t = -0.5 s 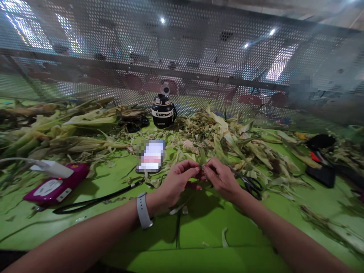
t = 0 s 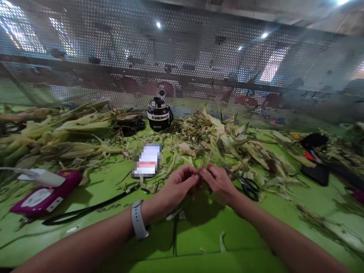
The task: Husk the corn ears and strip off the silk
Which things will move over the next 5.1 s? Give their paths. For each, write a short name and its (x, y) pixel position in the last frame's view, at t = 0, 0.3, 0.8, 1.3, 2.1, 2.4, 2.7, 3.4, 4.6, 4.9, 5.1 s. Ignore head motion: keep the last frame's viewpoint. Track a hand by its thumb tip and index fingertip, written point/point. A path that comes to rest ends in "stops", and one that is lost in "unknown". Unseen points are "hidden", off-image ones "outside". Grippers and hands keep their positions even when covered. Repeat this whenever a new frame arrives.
left hand: (202, 176)/(199, 177) (201, 177)/(198, 178) (197, 172)/(194, 171) (199, 172)/(196, 173) (196, 170)/(194, 174) (199, 172)/(196, 172) (202, 174)/(199, 172) (197, 169)/(196, 175) (198, 171)/(197, 169) (200, 173)/(199, 174) (198, 172)/(196, 166)
right hand: (201, 170)/(206, 180) (202, 171)/(205, 181) (198, 173)/(201, 181) (201, 171)/(204, 180) (203, 177)/(196, 175) (201, 174)/(198, 172) (202, 170)/(203, 160) (197, 172)/(201, 173) (198, 170)/(202, 178) (200, 170)/(207, 177) (201, 168)/(206, 177)

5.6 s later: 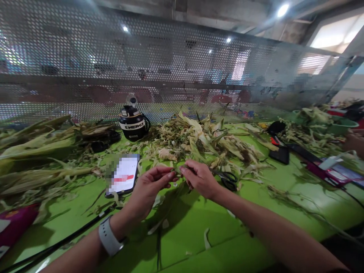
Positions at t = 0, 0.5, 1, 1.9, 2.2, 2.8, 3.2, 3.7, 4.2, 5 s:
black scissors: (226, 179) (227, 180) (227, 180) (215, 195) (209, 197) (202, 195) (215, 171) (207, 180) hidden hidden
right hand: (181, 169)/(188, 177) (196, 148)/(197, 156) (232, 185)/(230, 180) (204, 200)/(211, 194) (195, 199)/(204, 194) (190, 200)/(203, 196) (211, 172)/(217, 172) (199, 164)/(201, 165) (170, 170)/(174, 178) (178, 170)/(181, 179)

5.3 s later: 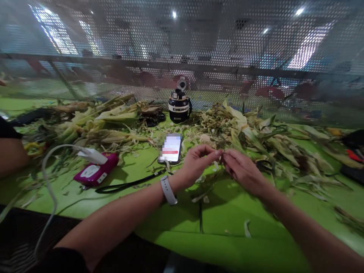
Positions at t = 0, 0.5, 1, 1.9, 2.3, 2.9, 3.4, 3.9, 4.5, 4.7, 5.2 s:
left hand: (223, 153)/(219, 158) (215, 143)/(215, 147) (212, 161)/(213, 162) (217, 156)/(214, 151) (219, 159)/(220, 153) (220, 159)/(225, 156) (222, 159)/(224, 157) (220, 158)/(217, 151) (223, 161)/(223, 154) (221, 159)/(221, 155) (223, 161)/(220, 157)
right hand: (223, 155)/(226, 166) (230, 153)/(231, 160) (236, 144)/(237, 151) (231, 149)/(229, 156) (228, 153)/(227, 160) (229, 152)/(227, 159) (229, 153)/(228, 161) (225, 154)/(224, 161) (227, 158)/(227, 164) (225, 158)/(224, 163) (229, 154)/(229, 158)

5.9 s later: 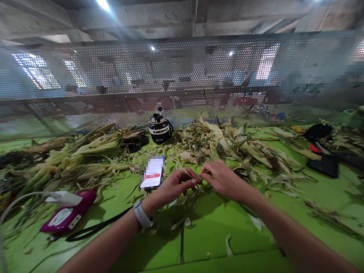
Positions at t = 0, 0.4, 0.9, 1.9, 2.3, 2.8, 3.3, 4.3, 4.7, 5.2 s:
small bundle of corn husk strips: (199, 177) (198, 180) (195, 183) (196, 176) (195, 179) (198, 168) (194, 169) (197, 180) (196, 174) (196, 170)
left hand: (199, 181)/(196, 182) (198, 185)/(196, 181) (199, 192)/(197, 179) (196, 186)/(199, 172) (195, 186)/(197, 177) (197, 176)/(202, 175) (197, 175)/(203, 184) (198, 184)/(198, 195) (201, 177)/(200, 186) (194, 179)/(195, 187)
right hand: (199, 175)/(202, 179) (201, 182)/(200, 178) (196, 192)/(202, 198) (197, 179)/(200, 184) (197, 184)/(200, 187) (200, 169)/(200, 173) (193, 175)/(195, 184) (200, 176)/(197, 180) (199, 170)/(200, 172) (196, 172)/(199, 173)

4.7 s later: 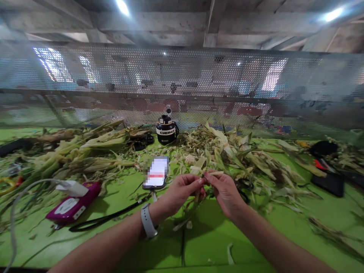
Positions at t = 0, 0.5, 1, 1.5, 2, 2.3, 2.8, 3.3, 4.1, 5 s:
small bundle of corn husk strips: (202, 177) (202, 174) (200, 173) (204, 172) (198, 165) (196, 166) (192, 168) (193, 168) (187, 164) (187, 166)
left hand: (207, 181)/(205, 190) (198, 183)/(199, 191) (201, 180)/(198, 189) (201, 178)/(200, 186) (190, 163)/(193, 168) (191, 163)/(193, 169) (189, 167)/(193, 171) (189, 168)/(192, 173) (184, 165)/(188, 168) (185, 165)/(188, 168)
right hand: (206, 174)/(206, 177) (202, 175)/(204, 177) (202, 176)/(204, 177) (204, 172)/(206, 175) (206, 166)/(207, 168) (198, 169)/(199, 171) (198, 176)/(198, 179) (200, 174)/(200, 177) (234, 181)/(236, 188) (211, 172)/(210, 175)

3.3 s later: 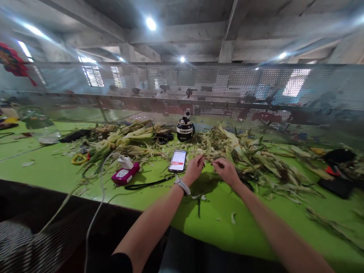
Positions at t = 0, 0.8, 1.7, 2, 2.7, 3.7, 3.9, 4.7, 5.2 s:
left hand: (204, 159)/(206, 163) (201, 156)/(203, 159) (201, 157)/(203, 160) (201, 157)/(203, 160) (202, 158)/(204, 162) (201, 157)/(203, 160) (202, 157)/(203, 161) (201, 155)/(200, 159) (201, 154)/(200, 158)
right hand: (213, 164)/(213, 166) (241, 171)/(243, 178) (222, 165)/(221, 168) (220, 168)/(219, 170) (243, 157)/(242, 160) (246, 176)/(245, 172) (245, 176)/(241, 169) (240, 167)/(238, 167) (231, 155)/(228, 155)

